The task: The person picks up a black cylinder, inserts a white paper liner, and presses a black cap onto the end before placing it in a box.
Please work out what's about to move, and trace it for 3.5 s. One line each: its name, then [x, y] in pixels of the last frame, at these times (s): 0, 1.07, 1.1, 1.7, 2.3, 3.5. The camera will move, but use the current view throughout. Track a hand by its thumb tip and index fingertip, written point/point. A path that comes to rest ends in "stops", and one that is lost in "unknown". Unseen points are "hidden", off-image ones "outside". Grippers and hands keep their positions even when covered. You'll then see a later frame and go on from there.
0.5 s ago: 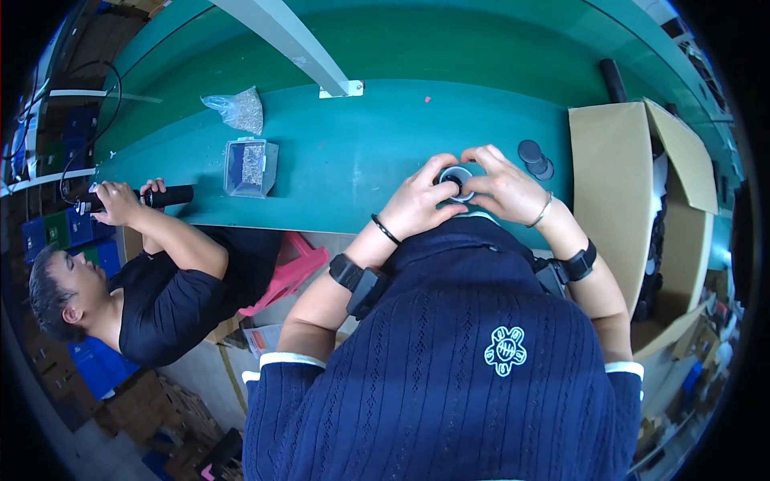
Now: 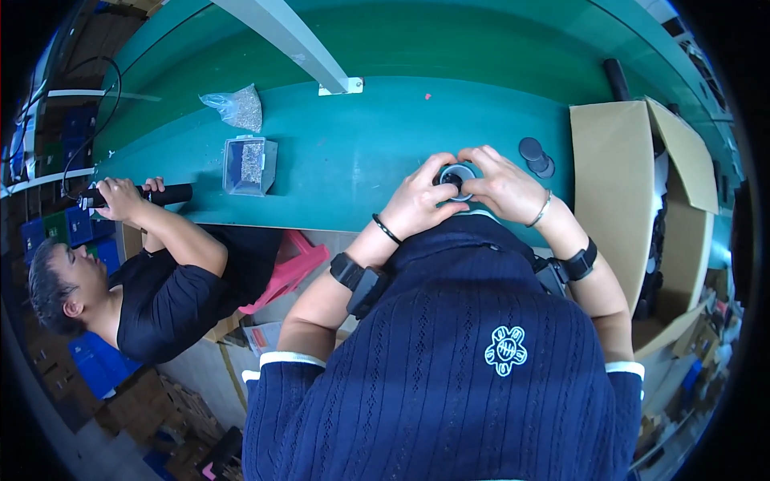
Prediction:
black perforated cylinder: [456, 184] [385, 164] [386, 164] [425, 149] [418, 158] [437, 170]
round black cap: [531, 149] [530, 147] [529, 147] [493, 164] [489, 165] [464, 166]
left hand: [463, 210]/[454, 193] [345, 129]/[380, 124] [347, 129]/[382, 124] [424, 119]/[406, 114] [422, 132]/[407, 118] [465, 188]/[454, 145]
right hand: [477, 198]/[472, 192] [527, 160]/[531, 132] [528, 159]/[531, 132] [509, 145]/[479, 144] [510, 149]/[481, 140] [476, 188]/[460, 147]

